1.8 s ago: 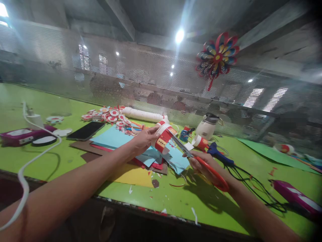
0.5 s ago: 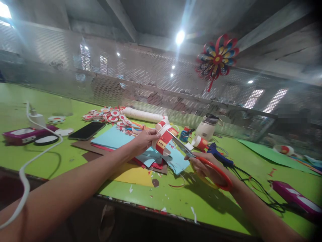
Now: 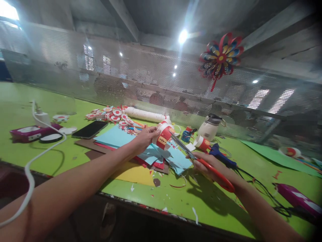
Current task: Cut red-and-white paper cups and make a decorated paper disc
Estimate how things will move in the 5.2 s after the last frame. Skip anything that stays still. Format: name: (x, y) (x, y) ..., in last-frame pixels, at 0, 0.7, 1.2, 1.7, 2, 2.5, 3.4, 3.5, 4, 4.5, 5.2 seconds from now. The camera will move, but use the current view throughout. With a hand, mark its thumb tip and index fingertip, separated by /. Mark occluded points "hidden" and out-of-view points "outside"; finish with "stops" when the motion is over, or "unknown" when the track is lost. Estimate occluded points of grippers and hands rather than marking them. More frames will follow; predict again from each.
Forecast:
right hand: (193, 162)/(186, 160) (189, 165)/(183, 161) (189, 166)/(182, 159) (188, 166)/(182, 159) (188, 166)/(182, 160) (189, 167)/(184, 163) (186, 166)/(183, 165) (186, 166)/(183, 164) (187, 163)/(186, 169) (188, 166)/(184, 162) (194, 163)/(193, 150)

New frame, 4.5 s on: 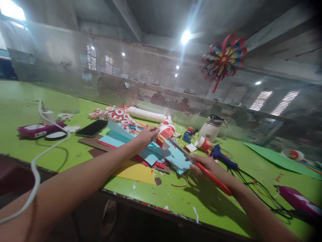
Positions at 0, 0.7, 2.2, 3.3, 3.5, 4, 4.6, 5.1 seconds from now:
scissors with red and yellow handles: (197, 163) (200, 158) (198, 153) (198, 161) (200, 161) (201, 163) stops
right hand: (190, 166)/(185, 162) (195, 163)/(194, 151) (197, 157)/(197, 147) (190, 163)/(189, 159) (191, 164)/(190, 163) (195, 167)/(191, 168) (197, 164)/(195, 171) (196, 167)/(194, 172)

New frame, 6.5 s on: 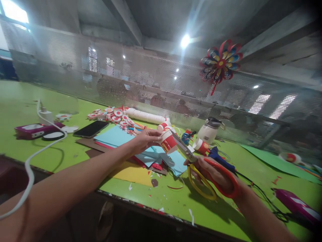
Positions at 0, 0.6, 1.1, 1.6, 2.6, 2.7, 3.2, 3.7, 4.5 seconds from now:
scissors with red and yellow handles: (198, 164) (198, 163) (197, 162) (196, 163) (192, 165) stops
red-and-white paper cup: (168, 141) (170, 141) (169, 143) (162, 133) (165, 136) (165, 136) (164, 137) (165, 137) (167, 142)
left hand: (163, 139)/(165, 137) (164, 138)/(168, 138) (165, 138)/(167, 139) (158, 130)/(158, 133) (161, 135)/(161, 138) (160, 135)/(161, 138) (160, 135)/(161, 138) (161, 137)/(160, 140) (164, 139)/(162, 142)

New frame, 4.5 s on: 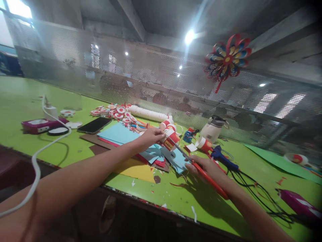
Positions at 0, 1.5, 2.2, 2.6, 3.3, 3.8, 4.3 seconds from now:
scissors with red and yellow handles: (194, 163) (196, 164) (197, 156) (190, 157) (196, 142) (190, 151) (187, 149)
red-and-white paper cup: (170, 139) (164, 133) (172, 156) (176, 151) (182, 142) (179, 148) (176, 142)
white round cup base: hidden hidden hidden (165, 135) (143, 138) stops
left hand: (167, 136)/(165, 140) (160, 132)/(161, 131) (171, 150)/(172, 151) (170, 139)/(172, 138) (177, 143)/(174, 157) (178, 142)/(175, 152) (177, 139)/(174, 141)
right hand: (187, 165)/(185, 166) (190, 167)/(187, 165) (188, 159)/(188, 146) (182, 159)/(180, 146) (184, 147)/(192, 135) (180, 158)/(183, 143) (181, 153)/(182, 141)

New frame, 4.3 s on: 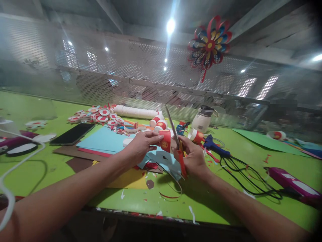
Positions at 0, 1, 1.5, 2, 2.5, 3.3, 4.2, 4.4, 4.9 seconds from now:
scissors with red and yellow handles: (178, 146) (179, 153) (179, 152) (181, 151) (183, 151) (182, 151) (185, 151) (186, 154) (190, 151)
red-and-white paper cup: (165, 141) (146, 120) (150, 123) (151, 124) (151, 125) (150, 123) (153, 134) (151, 133) (138, 124)
left hand: (165, 137)/(163, 139) (144, 121)/(142, 123) (149, 124)/(150, 126) (151, 125)/(154, 126) (152, 125)/(153, 126) (150, 124)/(146, 127) (154, 132)/(148, 133) (150, 131)/(145, 132) (137, 123)/(133, 124)
right hand: (172, 152)/(171, 138) (174, 147)/(174, 159) (180, 146)/(170, 155) (183, 139)/(169, 152) (184, 138)/(171, 152) (179, 145)/(174, 157) (180, 142)/(175, 153) (182, 141)/(176, 155) (179, 149)/(181, 149)

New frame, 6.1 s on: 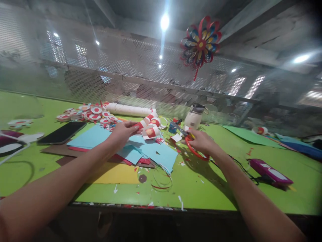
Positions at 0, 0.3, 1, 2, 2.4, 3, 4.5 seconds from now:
scissors with red and yellow handles: (188, 138) (184, 152) (184, 153) (182, 157) stops
red-and-white paper cup: (140, 126) (142, 132) (151, 135) (137, 120) (155, 146) (147, 134) (159, 141)
light blue paper sheet with cut edges: (162, 154) (162, 154) (162, 154) (147, 141) (152, 133) (142, 151) (148, 158)
left hand: (141, 128)/(140, 124) (145, 132)/(142, 132) (148, 143)/(146, 144) (139, 119)/(137, 120) (154, 147)/(152, 147) (147, 134)/(144, 134) (162, 143)/(158, 142)
right hand: (183, 141)/(185, 136) (181, 155)/(181, 147) (179, 149)/(177, 140) (153, 130)/(154, 127) (161, 117)/(160, 121) (153, 164)/(151, 159) (167, 141)/(165, 136)

